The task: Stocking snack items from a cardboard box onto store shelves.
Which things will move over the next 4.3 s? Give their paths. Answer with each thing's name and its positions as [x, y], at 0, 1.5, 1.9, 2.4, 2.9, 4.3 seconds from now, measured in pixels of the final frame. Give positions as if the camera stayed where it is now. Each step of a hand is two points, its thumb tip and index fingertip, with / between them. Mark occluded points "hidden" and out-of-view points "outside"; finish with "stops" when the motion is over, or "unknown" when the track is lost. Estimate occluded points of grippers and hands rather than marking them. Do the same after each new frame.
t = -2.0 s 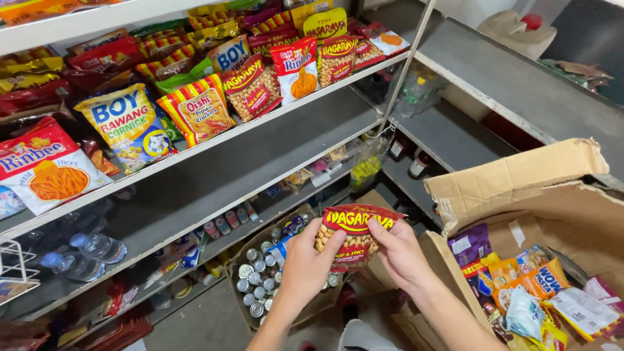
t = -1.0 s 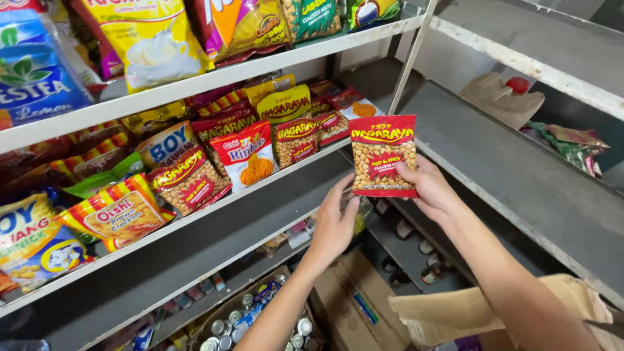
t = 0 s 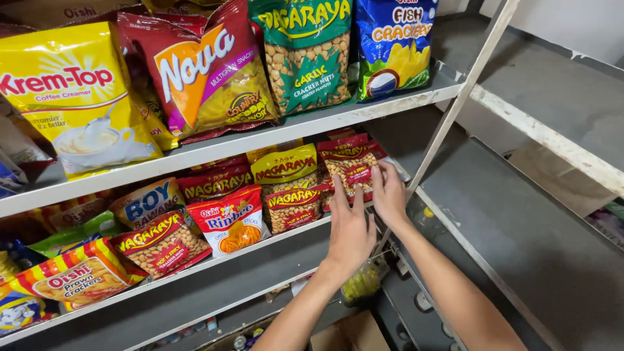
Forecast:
red Nagaraya cracker nut bag: [353, 175] [336, 186] stops
left hand: [368, 218]/[353, 185] [334, 297]/[321, 255] outside outside outside outside
right hand: [373, 168]/[377, 163] [345, 220]/[347, 191] outside/[423, 338] outside outside outside

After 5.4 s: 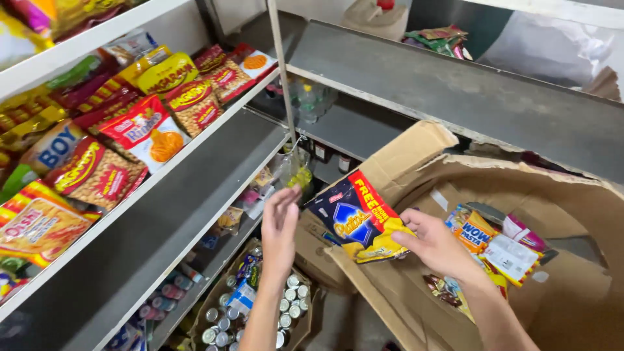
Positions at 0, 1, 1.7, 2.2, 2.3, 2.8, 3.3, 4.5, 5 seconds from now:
navy and yellow Piattos bag: [359, 219] [263, 162] [259, 48] [260, 45] [261, 49] [256, 51] [257, 45] [255, 51] [255, 51]
left hand: [299, 208]/[296, 194] [242, 184]/[224, 175] [262, 72]/[241, 60] [259, 60]/[239, 42] [264, 65]/[243, 44] [266, 76]/[252, 52] [259, 82]/[244, 57] [314, 198]/[310, 175] [408, 229]/[413, 211]
right hand: [393, 236]/[391, 232] [284, 170]/[290, 137] [285, 43]/[293, 33] [282, 51]/[277, 52] [280, 54]/[277, 55] [276, 50]/[284, 66] [259, 54]/[258, 49] [392, 189]/[377, 179] [478, 235]/[465, 235]

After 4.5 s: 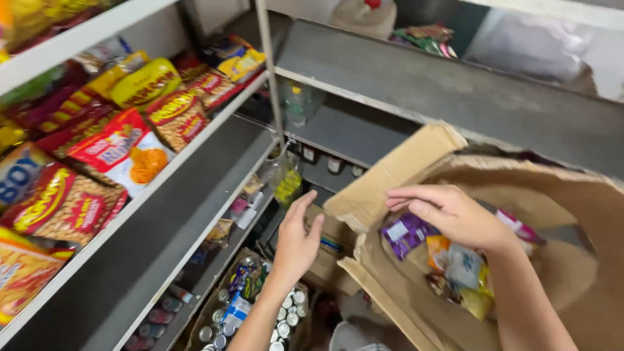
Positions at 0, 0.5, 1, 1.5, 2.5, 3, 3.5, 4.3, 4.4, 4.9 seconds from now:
purple Pillows snack bag: [406, 234] [406, 234] [406, 234] [409, 224] [431, 225] [471, 227] [401, 238] [247, 160] [239, 135] [212, 52]
left hand: [322, 220]/[314, 196] [426, 244]/[430, 225] [410, 235]/[409, 231] [404, 215]/[401, 211] [434, 212]/[422, 188] [452, 232]/[461, 223] [368, 282]/[398, 275] [242, 181]/[218, 157] [234, 156]/[203, 134] [208, 80]/[189, 54]
right hand: [410, 206]/[391, 196] [482, 234]/[468, 234] [450, 257]/[444, 259] [414, 235]/[411, 234] [439, 231]/[431, 221] [485, 217]/[457, 224] [427, 252]/[429, 190] [278, 169]/[275, 141] [269, 143]/[263, 115] [237, 50]/[233, 38]

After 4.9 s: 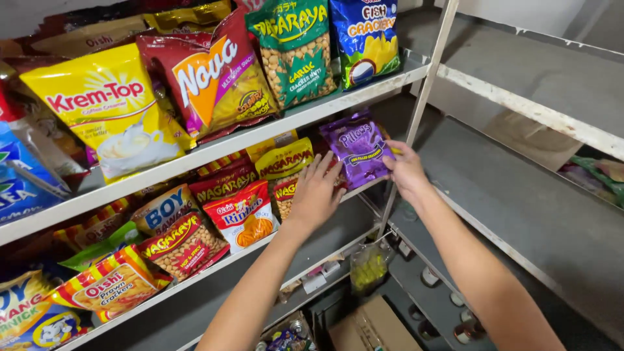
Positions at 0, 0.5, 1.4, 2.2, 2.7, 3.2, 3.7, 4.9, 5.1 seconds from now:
purple Pillows snack bag: [358, 149] [339, 157] [329, 165] stops
left hand: [343, 189]/[338, 160] [332, 195]/[330, 164] [365, 263]/[359, 229] outside outside outside outside outside outside
right hand: [383, 157]/[384, 143] [353, 164]/[351, 156] [364, 230]/[353, 208] outside outside outside outside outside outside

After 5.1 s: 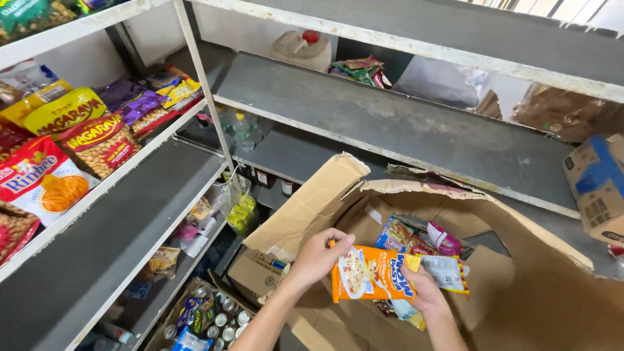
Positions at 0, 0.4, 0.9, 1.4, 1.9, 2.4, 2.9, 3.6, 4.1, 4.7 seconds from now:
orange Wow Pasta packet: [375, 274] [347, 273] [259, 288] [186, 312] [101, 241] [167, 146] [244, 100] [83, 101] outside outside
left hand: [352, 244]/[348, 247] [314, 281]/[320, 271] [219, 313]/[230, 296] [156, 344]/[169, 322] [90, 302]/[94, 281] [144, 209]/[151, 197] [211, 157]/[213, 153] [82, 175]/[78, 166] outside outside
right hand: [401, 266]/[394, 255] [392, 261]/[385, 251] [326, 279]/[320, 258] [257, 284]/[254, 267] [186, 213]/[183, 198] [238, 140]/[241, 123] [298, 110]/[305, 84] [175, 107]/[162, 88] [48, 109]/[37, 96] [26, 126]/[13, 114]

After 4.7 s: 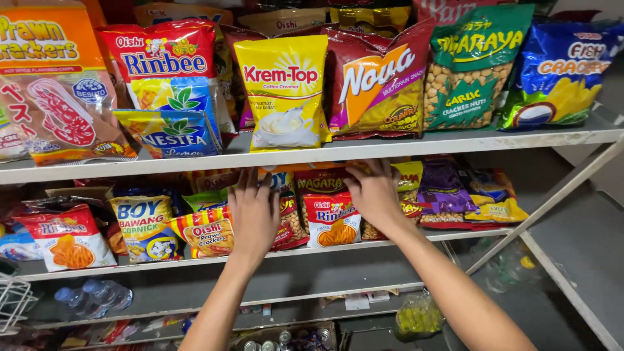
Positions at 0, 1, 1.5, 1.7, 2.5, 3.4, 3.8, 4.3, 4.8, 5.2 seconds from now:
orange Wow Pasta packet: [307, 167] [318, 236] hidden hidden hidden hidden hidden hidden hidden hidden
left hand: [277, 195]/[269, 174] outside outside outside outside outside outside outside outside outside
right hand: [348, 180]/[349, 166] outside outside outside outside outside outside outside outside outside

